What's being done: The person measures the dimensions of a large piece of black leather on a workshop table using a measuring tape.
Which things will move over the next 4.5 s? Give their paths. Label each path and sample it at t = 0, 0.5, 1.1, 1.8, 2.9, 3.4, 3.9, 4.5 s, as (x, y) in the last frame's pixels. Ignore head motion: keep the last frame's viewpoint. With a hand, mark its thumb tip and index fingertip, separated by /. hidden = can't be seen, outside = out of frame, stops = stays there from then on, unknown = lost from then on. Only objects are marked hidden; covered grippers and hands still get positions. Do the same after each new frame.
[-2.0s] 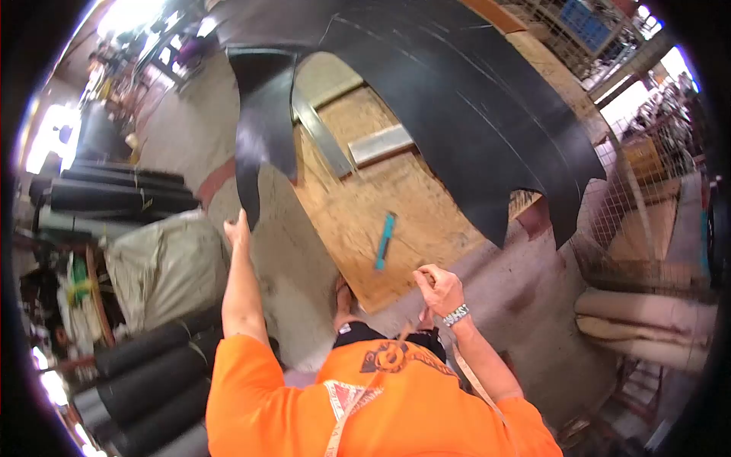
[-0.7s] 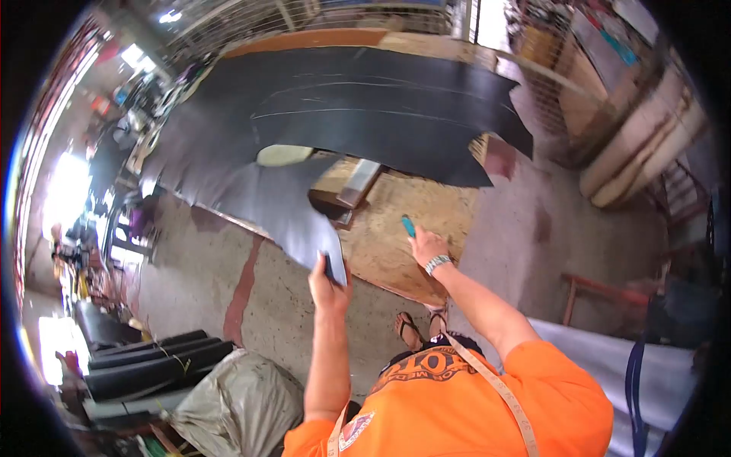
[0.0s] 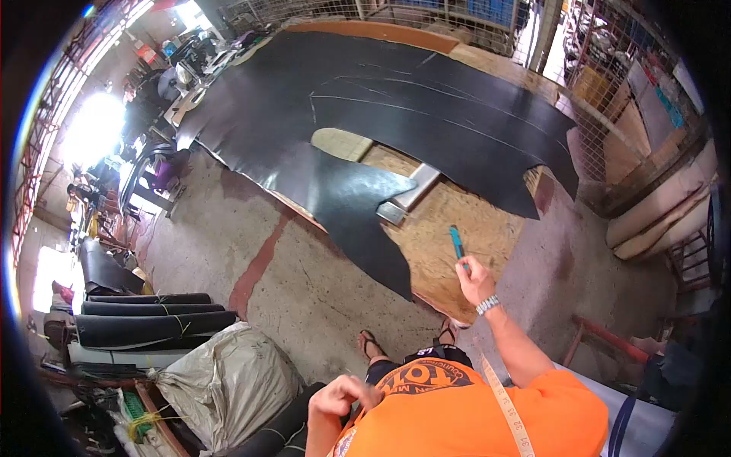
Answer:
yellow measuring tape: (507, 406) (507, 406) (379, 325) (200, 166) (222, 105) (241, 112) (244, 100) (247, 86)
left hand: (342, 408)/(367, 410) (96, 264)/(98, 266) (204, 209)/(206, 212) (195, 160)/(197, 163) (203, 100)/(203, 102) (203, 101)/(203, 102) unknown
right hand: (457, 266)/(461, 265) (286, 278)/(290, 278) (212, 175)/(217, 178) (203, 172)/(206, 177) (250, 115)/(251, 115) (264, 113)/(266, 115) unknown

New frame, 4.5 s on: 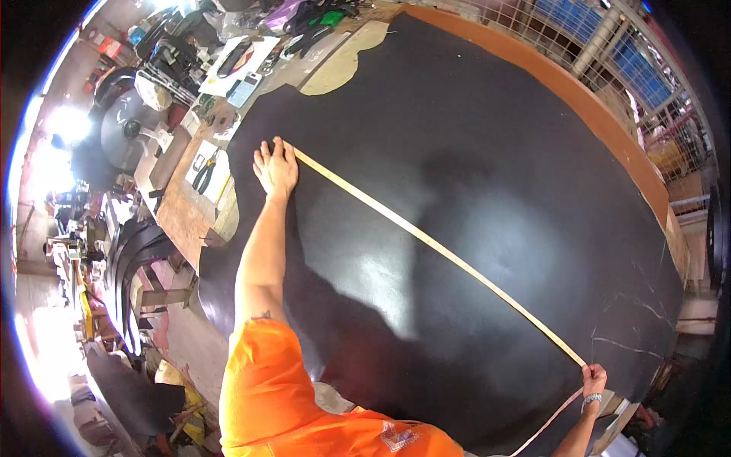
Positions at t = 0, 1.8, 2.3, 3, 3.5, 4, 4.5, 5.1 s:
yellow measuring tape: (457, 259) hidden hidden (559, 320) (553, 317) (577, 332) (581, 334) (533, 305)

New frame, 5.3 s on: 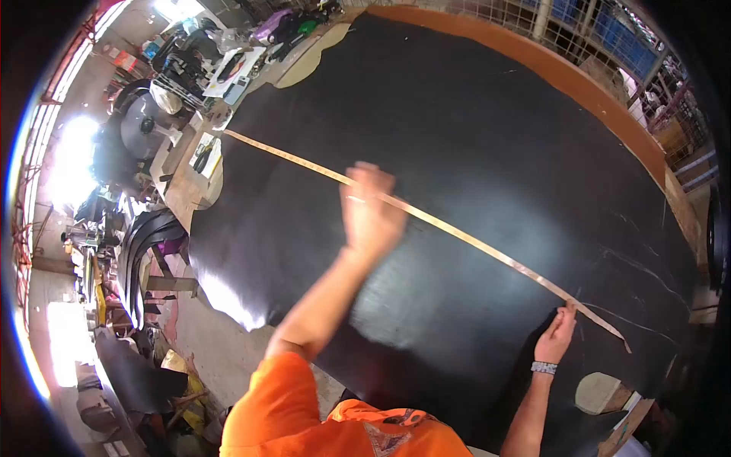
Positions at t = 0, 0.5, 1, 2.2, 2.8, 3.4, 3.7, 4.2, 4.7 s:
yellow measuring tape: (440, 224) (397, 155) (401, 126) hidden (429, 133) (407, 131) (411, 133) (498, 182) (498, 182)
left hand: (399, 208)/(390, 184) (292, 122)/(277, 111) (299, 98)/(284, 88) unknown
right hand: (562, 314)/(565, 304) (589, 276)/(596, 267) (611, 248)/(615, 245) unknown

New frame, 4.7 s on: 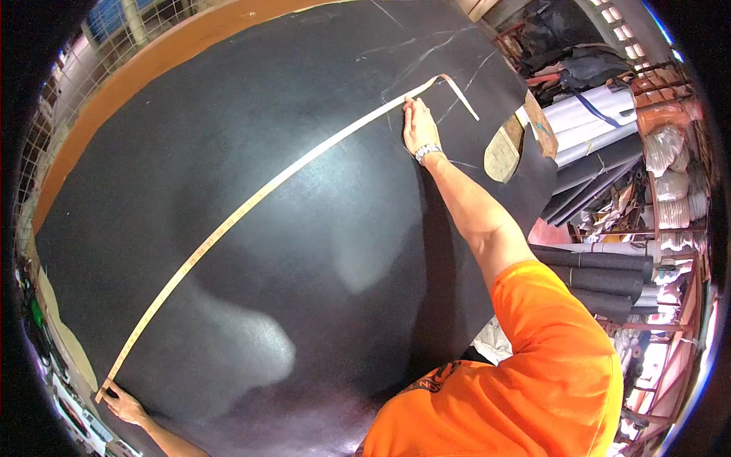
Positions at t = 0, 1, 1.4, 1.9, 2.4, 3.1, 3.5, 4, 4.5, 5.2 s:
yellow measuring tape: (257, 198) (259, 196) (174, 280) (173, 282) (183, 271) (263, 193) (197, 256) (162, 290) (159, 316) (151, 312)
right hand: (409, 109)/(409, 103) (409, 107)/(407, 101) (409, 101)/(408, 89) (408, 103)/(407, 92) (407, 105)/(405, 95) (411, 107)/(408, 102) (408, 104)/(407, 93) (253, 182)/(249, 171) (95, 383)/(93, 378) (102, 373)/(103, 371)

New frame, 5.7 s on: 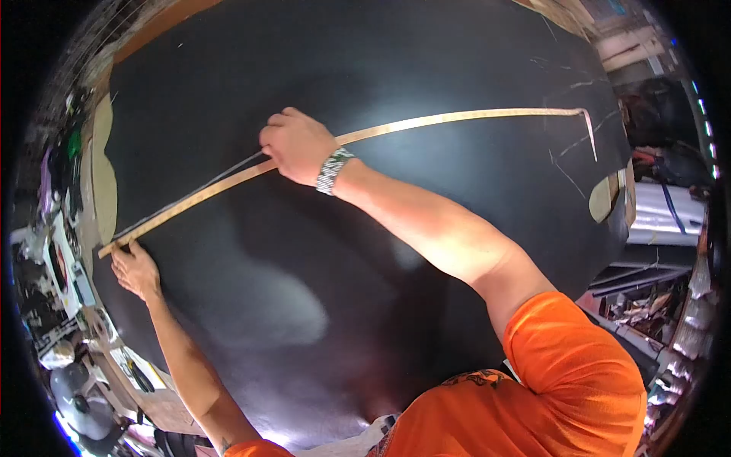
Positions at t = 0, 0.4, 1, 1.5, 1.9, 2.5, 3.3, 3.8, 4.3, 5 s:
yellow measuring tape: (354, 136) (363, 134) (396, 129) (386, 121) (364, 79) (465, 69) (473, 70) (483, 70) (526, 76) (520, 75)
left hand: (130, 240)/(113, 243) (126, 242)/(115, 243) (129, 237)/(119, 242) (146, 214)/(126, 224) (172, 155)/(144, 167) (159, 171)/(142, 173) (160, 167)/(138, 177) (410, 78)/(392, 64) (543, 95)/(534, 80) (532, 93)/(520, 74)
right hand: (270, 147)/(271, 146) (438, 106)/(442, 107) (567, 111)/(568, 112) (552, 114)/(551, 101) (558, 82)/(557, 74) (565, 80)/(565, 78) (570, 85)/(570, 83) (570, 84)/(571, 83) (577, 89)/(574, 91) (570, 86)/(570, 84)

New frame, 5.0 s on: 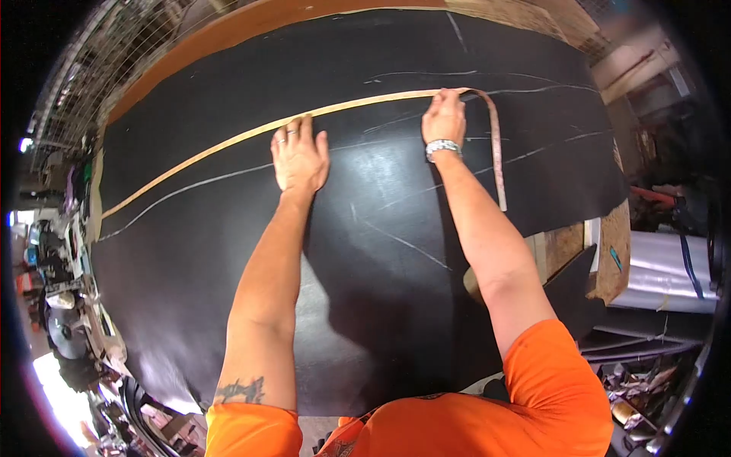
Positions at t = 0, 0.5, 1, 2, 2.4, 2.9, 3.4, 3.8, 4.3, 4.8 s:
yellow measuring tape: (297, 118) (345, 102) (354, 101) (347, 102) (371, 98) (357, 100) (331, 106) (346, 102) (335, 104) (333, 105)
right hand: (439, 97)/(444, 94) (484, 105)/(487, 103) (541, 121)/(542, 119) (434, 140)/(435, 136) (367, 227)/(371, 223) (395, 296)/(389, 292) (381, 131)/(381, 130) (386, 117)/(388, 113) (449, 92)/(448, 91) (455, 99)/(456, 97)

